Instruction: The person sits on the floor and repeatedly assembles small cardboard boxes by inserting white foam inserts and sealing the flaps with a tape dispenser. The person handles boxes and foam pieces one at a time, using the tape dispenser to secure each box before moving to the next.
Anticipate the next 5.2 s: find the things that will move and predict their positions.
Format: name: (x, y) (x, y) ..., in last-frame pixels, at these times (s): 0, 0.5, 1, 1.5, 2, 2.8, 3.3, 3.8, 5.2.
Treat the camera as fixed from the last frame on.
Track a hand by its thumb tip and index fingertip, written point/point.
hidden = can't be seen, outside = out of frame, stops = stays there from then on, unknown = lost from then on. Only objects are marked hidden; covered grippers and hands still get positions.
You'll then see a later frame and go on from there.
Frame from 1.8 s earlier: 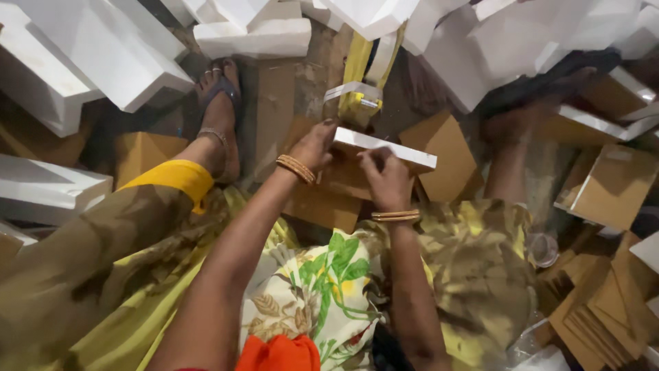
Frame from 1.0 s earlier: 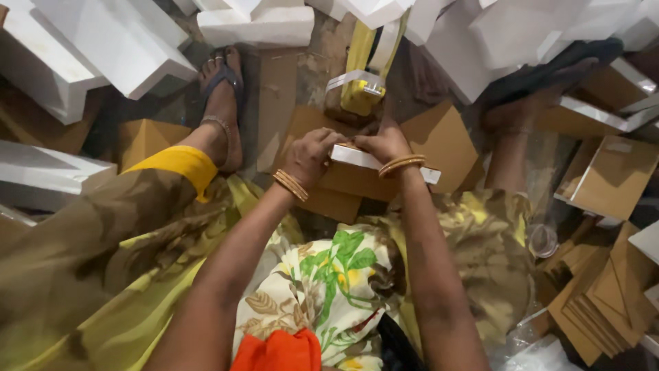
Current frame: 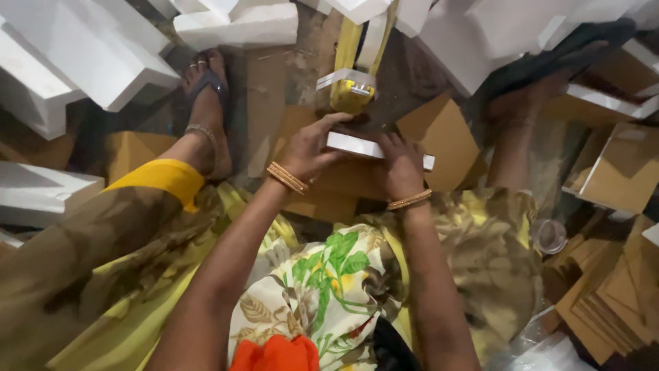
cardboard-covered foam corner piece: (375, 161) (374, 161) (331, 153) (318, 145) (315, 143) (316, 149) (328, 162) (330, 160) (376, 157)
left hand: (341, 155)/(347, 118) (337, 162)/(332, 121) (321, 131)/(331, 113) (334, 151)/(324, 112) (310, 131)/(319, 109) (324, 155)/(322, 119) (327, 150)/(336, 137) (325, 159)/(339, 135) (352, 143)/(345, 119)
right hand: (378, 167)/(376, 140) (399, 170)/(393, 142) (358, 209)/(364, 193) (379, 72)/(376, 74) (351, 166)/(350, 157) (360, 115)/(374, 87) (378, 148)/(383, 128) (368, 169)/(371, 146) (344, 159)/(340, 157)

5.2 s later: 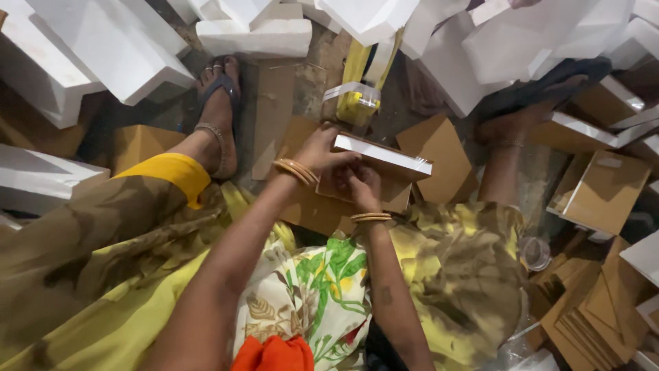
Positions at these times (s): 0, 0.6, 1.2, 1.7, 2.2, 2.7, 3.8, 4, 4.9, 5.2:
cardboard-covered foam corner piece: (375, 170) (375, 178) (368, 206) (367, 208) (371, 206) (366, 195) hidden hidden hidden hidden
white L-shaped foam insert: (371, 15) (371, 15) (371, 15) (371, 15) (371, 15) (371, 15) (378, 13) (420, 30) (337, 225) (362, 203)
large folded brown cardboard sheet: (317, 198) (317, 198) (317, 198) (317, 198) (317, 198) (317, 198) (329, 180) (328, 176) (353, 169) (346, 135)
left hand: (352, 155)/(347, 132) (332, 167)/(342, 137) (329, 180)/(338, 176) (342, 199)/(353, 173) (349, 202)/(353, 183) (335, 188)/(332, 160) (327, 190)/(327, 142) (328, 186)/(329, 140) (326, 126)/(320, 121) (293, 156)/(295, 147)
right hand: (344, 171)/(339, 169) (360, 139)/(383, 107) (354, 166)/(361, 150) (356, 176)/(351, 167) (357, 166)/(355, 158) (398, 210)/(401, 182) (387, 14)/outside (449, 9)/outside (379, 236)/(385, 210) (418, 233)/(426, 209)

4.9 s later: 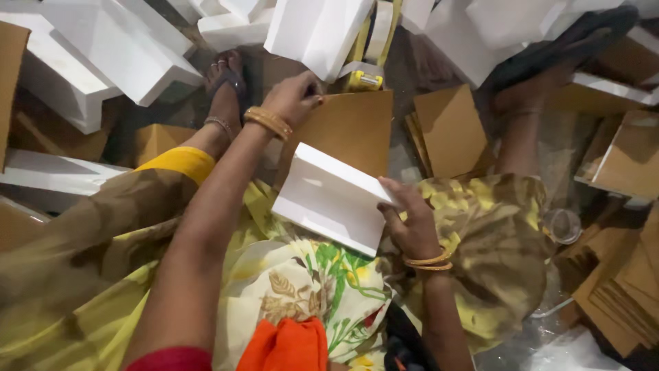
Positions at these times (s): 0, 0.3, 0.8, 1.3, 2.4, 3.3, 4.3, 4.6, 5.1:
white L-shaped foam insert: (335, 198) (360, 174) (341, 174) (339, 174) (340, 152) (338, 151) (347, 153) (328, 149) (348, 143)
large folded brown cardboard sheet: (342, 134) (338, 103) (350, 128) (346, 126) (338, 184) (340, 184) (342, 184) (321, 182) (320, 191)
small folded brown cardboard sheet: (451, 130) (451, 130) (451, 130) (451, 130) (451, 130) (451, 130) (461, 111) (391, 146) (330, 172)
left hand: (320, 97)/(314, 92) (291, 133)/(292, 124) (293, 147)/(303, 135) (311, 163)/(308, 128) (321, 146)/(306, 113) (331, 142)/(329, 122) (351, 152)/(347, 132) (344, 143)/(345, 122) (345, 146)/(347, 122)
right hand: (379, 206)/(382, 178) (419, 200)/(427, 174) (386, 185)/(389, 163) (385, 185)/(386, 163) (382, 159)/(386, 133) (367, 155)/(389, 134) (455, 148)/(460, 126) (387, 178)/(403, 154) (343, 207)/(344, 176)

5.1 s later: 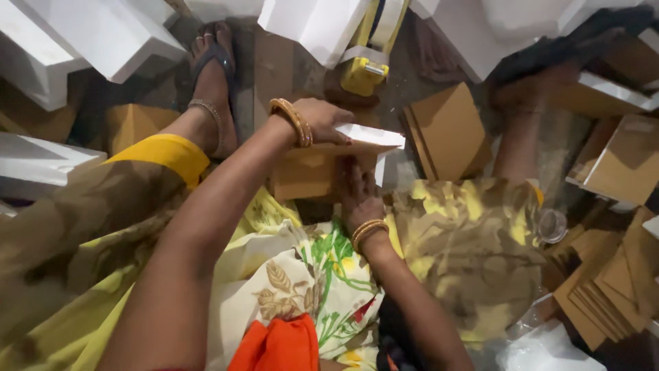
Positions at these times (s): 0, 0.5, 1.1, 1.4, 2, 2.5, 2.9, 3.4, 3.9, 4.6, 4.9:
white L-shaped foam insert: (350, 139) (347, 139) (346, 136) (343, 136) (337, 132) (330, 121) (313, 109) (315, 106) (320, 112) stops
large folded brown cardboard sheet: (321, 194) (323, 188) (329, 184) (330, 184) (329, 178) (324, 169) (312, 152) (314, 149) (318, 155) stops
small folded brown cardboard sheet: (329, 169) (329, 164) (339, 163) (338, 163) (333, 155) (330, 147) (317, 131) (318, 131) (320, 136) stops
left hand: (347, 144)/(350, 118) (353, 152)/(346, 124) (327, 136)/(338, 120) (325, 140)/(338, 121) (311, 155)/(278, 109) (290, 128)/(284, 95) (323, 115)/(324, 93) (327, 115)/(326, 93) (324, 112)/(329, 96) stops
right hand: (341, 206)/(344, 173) (348, 198)/(353, 185) (346, 187)/(355, 164) (384, 151)/(394, 130) (375, 154)/(378, 130) (371, 150)/(383, 121) (351, 140)/(363, 113) (379, 46)/(376, 48) (355, 143)/(353, 136) (386, 110)/(394, 79) (363, 100)/(390, 60)

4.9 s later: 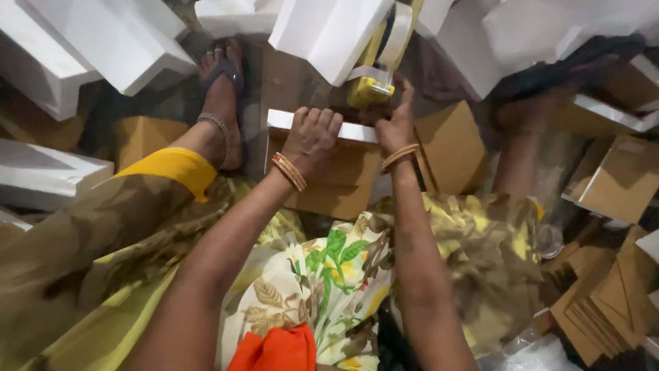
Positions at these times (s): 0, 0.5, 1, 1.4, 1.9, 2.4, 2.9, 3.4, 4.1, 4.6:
white L-shaped foam insert: (323, 129) (332, 138) (333, 135) (363, 138) (362, 125) (379, 148) (382, 151) (388, 149) (387, 148) (384, 158)
large folded brown cardboard sheet: (323, 173) (323, 176) (326, 175) (349, 173) (356, 162) (364, 182) (366, 186) (375, 181) (372, 181) (369, 186)
small folded brown cardboard sheet: (327, 157) (328, 162) (329, 161) (353, 159) (359, 152) (368, 170) (370, 173) (379, 171) (376, 169) (373, 176)
left hand: (332, 132)/(338, 117) (339, 139)/(346, 126) (336, 140)/(345, 124) (309, 122)/(319, 110) (315, 133)/(320, 118) (336, 140)/(344, 125) (337, 138)/(347, 126) (342, 141)/(350, 120) (336, 147)/(347, 125) (327, 156)/(344, 125)
right hand: (368, 119)/(395, 81) (375, 140)/(376, 125) (362, 162)/(375, 136) (402, 165)/(405, 151) (399, 79)/(397, 80) (382, 90)/(385, 79) (386, 74)/(383, 76) (349, 161)/(347, 156) (380, 147)/(383, 143) (367, 129)/(393, 87)

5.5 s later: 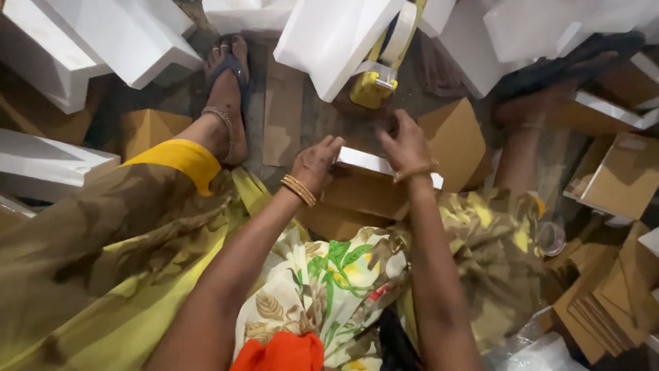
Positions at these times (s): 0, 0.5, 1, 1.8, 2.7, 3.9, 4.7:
white L-shaped foam insert: (385, 168) (396, 124) (359, 139) (337, 123) (337, 124) (336, 136) (340, 150)
large folded brown cardboard sheet: (371, 198) (387, 111) (363, 168) (336, 149) (337, 149) (335, 162) (334, 178)
small folded brown cardboard sheet: (373, 188) (389, 154) (381, 125) hidden hidden hidden hidden
left hand: (332, 167)/(339, 148) (372, 147)/(364, 107) (348, 146)/(364, 127) (338, 135)/(343, 118) (336, 135)/(343, 119) (346, 136)/(347, 130) (341, 152)/(348, 145)
right hand: (376, 145)/(390, 124) (410, 155)/(432, 140) (376, 195)/(384, 185) (390, 171)/(398, 145) (371, 147)/(370, 143) (383, 135)/(403, 99) (374, 173)/(369, 161)

